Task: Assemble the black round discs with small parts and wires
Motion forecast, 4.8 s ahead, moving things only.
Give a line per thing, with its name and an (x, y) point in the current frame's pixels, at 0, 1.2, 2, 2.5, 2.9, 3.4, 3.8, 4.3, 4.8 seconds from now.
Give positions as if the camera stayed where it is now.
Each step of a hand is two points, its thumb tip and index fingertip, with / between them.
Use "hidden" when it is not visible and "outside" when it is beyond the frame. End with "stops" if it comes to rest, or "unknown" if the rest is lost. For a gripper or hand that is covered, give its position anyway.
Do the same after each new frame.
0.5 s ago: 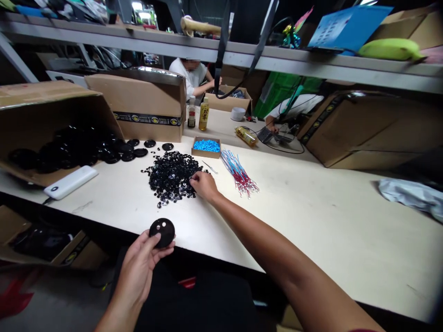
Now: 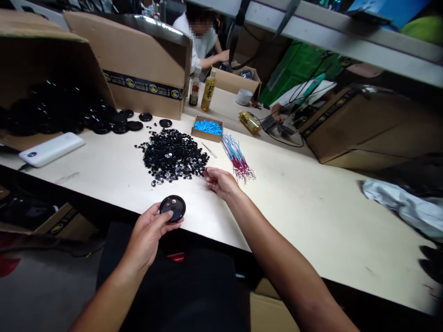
black round disc: (172, 208) (190, 214) (195, 213) (199, 213) (197, 213) (196, 216) (199, 218) (201, 221) (202, 223)
small black button part: (206, 172) (226, 200) (228, 201) (211, 208) hidden hidden hidden hidden hidden
left hand: (177, 210)/(174, 205) (194, 215)/(191, 210) (201, 214)/(196, 210) (206, 215)/(200, 209) (203, 212)/(202, 209) (200, 210)/(200, 209) (203, 212)/(202, 213) (206, 215)/(204, 218) (207, 217)/(203, 223)
right hand: (206, 171)/(206, 169) (232, 203)/(227, 196) (228, 202)/(225, 201) (214, 211)/(211, 210) (203, 212)/(199, 209) (203, 211)/(197, 208) (206, 213)/(206, 203) (206, 215)/(205, 219) (208, 215)/(207, 220)

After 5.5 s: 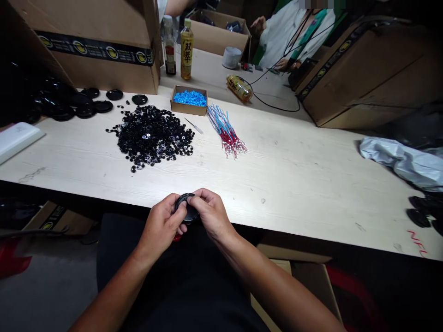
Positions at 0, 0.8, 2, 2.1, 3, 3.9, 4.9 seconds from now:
black round disc: (186, 207) (184, 203) (179, 185) stops
white LED strip with red wire: hidden hidden (239, 159) (242, 164) (274, 174) (191, 201) (213, 200)
thin strip with red wire: hidden hidden (232, 161) (234, 166) (242, 168) stops
left hand: (191, 203)/(188, 207) (186, 196)/(185, 203) (168, 180)/(163, 176) (168, 181)/(163, 176) (208, 191)/(209, 195) (199, 210)/(200, 217) (202, 219)/(206, 215)
right hand: (189, 199)/(193, 203) (189, 198)/(189, 199) (245, 169)/(240, 173) (248, 174)/(243, 179) (279, 190)/(276, 195) (241, 181)/(240, 179) (211, 200)/(210, 204)

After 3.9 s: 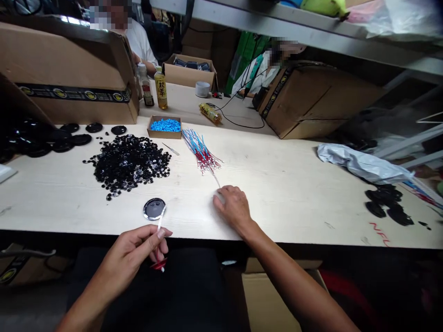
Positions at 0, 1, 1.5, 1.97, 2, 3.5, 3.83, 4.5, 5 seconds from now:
white LED strip with red wire: (161, 223) (180, 220) (181, 226) (178, 227) (181, 224) (167, 219) (166, 219) (166, 222) (165, 223)
left hand: (166, 232)/(172, 238) (169, 240)/(177, 235) (167, 241)/(176, 258) (172, 242)/(177, 249) (171, 241)/(176, 249) (168, 232)/(170, 233) stops
right hand: (215, 196)/(216, 194) (175, 220)/(176, 224) (179, 227)/(176, 226) (178, 225)/(176, 221) (178, 225)/(176, 221) (165, 230)/(165, 232) (167, 227)/(161, 230) (167, 226)/(159, 230) (170, 227)/(164, 237)

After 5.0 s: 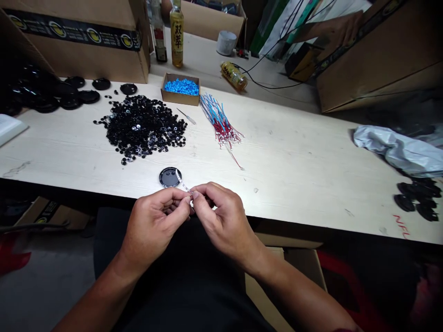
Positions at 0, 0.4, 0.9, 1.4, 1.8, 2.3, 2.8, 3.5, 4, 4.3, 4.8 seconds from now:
white LED strip with red wire: (188, 190) (192, 190) (189, 190) (189, 191) (190, 191) (191, 191) (190, 192) (193, 190) (197, 184) (203, 176) (214, 158)
left hand: (192, 199)/(196, 199) (192, 198)/(195, 199) (191, 198)/(196, 196) (192, 201)/(199, 199) (193, 201)/(197, 202) (193, 200)/(197, 199) (193, 201)/(199, 202) (196, 200)/(199, 199) (198, 193)/(203, 194) (204, 185)/(207, 185) (215, 168)/(217, 174)
right hand: (195, 195)/(187, 203) (198, 194)/(189, 203) (194, 192)/(183, 197) (195, 195)/(188, 203) (198, 195)/(190, 206) (195, 193)/(188, 202) (197, 195)/(192, 204) (199, 193)/(192, 201) (204, 186)/(198, 193) (211, 178)/(204, 186) (222, 160)/(216, 167)

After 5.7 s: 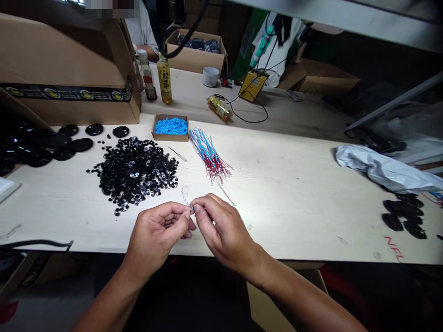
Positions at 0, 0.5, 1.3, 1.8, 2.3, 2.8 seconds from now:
white LED strip with red wire: (189, 205) (152, 211) (117, 230) (120, 229) (133, 223) (127, 256)
blue backing tape: hidden hidden hidden hidden (157, 199) (187, 165)
left hand: (191, 213)/(194, 215) (155, 218)/(160, 223) (114, 232)/(123, 236) (120, 239)/(131, 238) (112, 245)/(121, 250) (110, 279)/(119, 285)
right hand: (197, 209)/(189, 213) (159, 217)/(156, 220) (122, 225)/(122, 230) (129, 235)/(126, 237) (169, 198)/(168, 198) (198, 139)/(202, 138)

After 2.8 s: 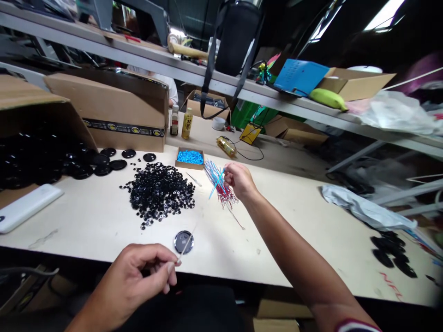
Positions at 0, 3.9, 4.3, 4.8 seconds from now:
white LED strip with red wire: (184, 249) hidden (138, 247) (142, 259)
right hand: (225, 170)/(228, 170) (167, 149)/(170, 152) (127, 221)/(125, 239) (146, 256)/(146, 256)

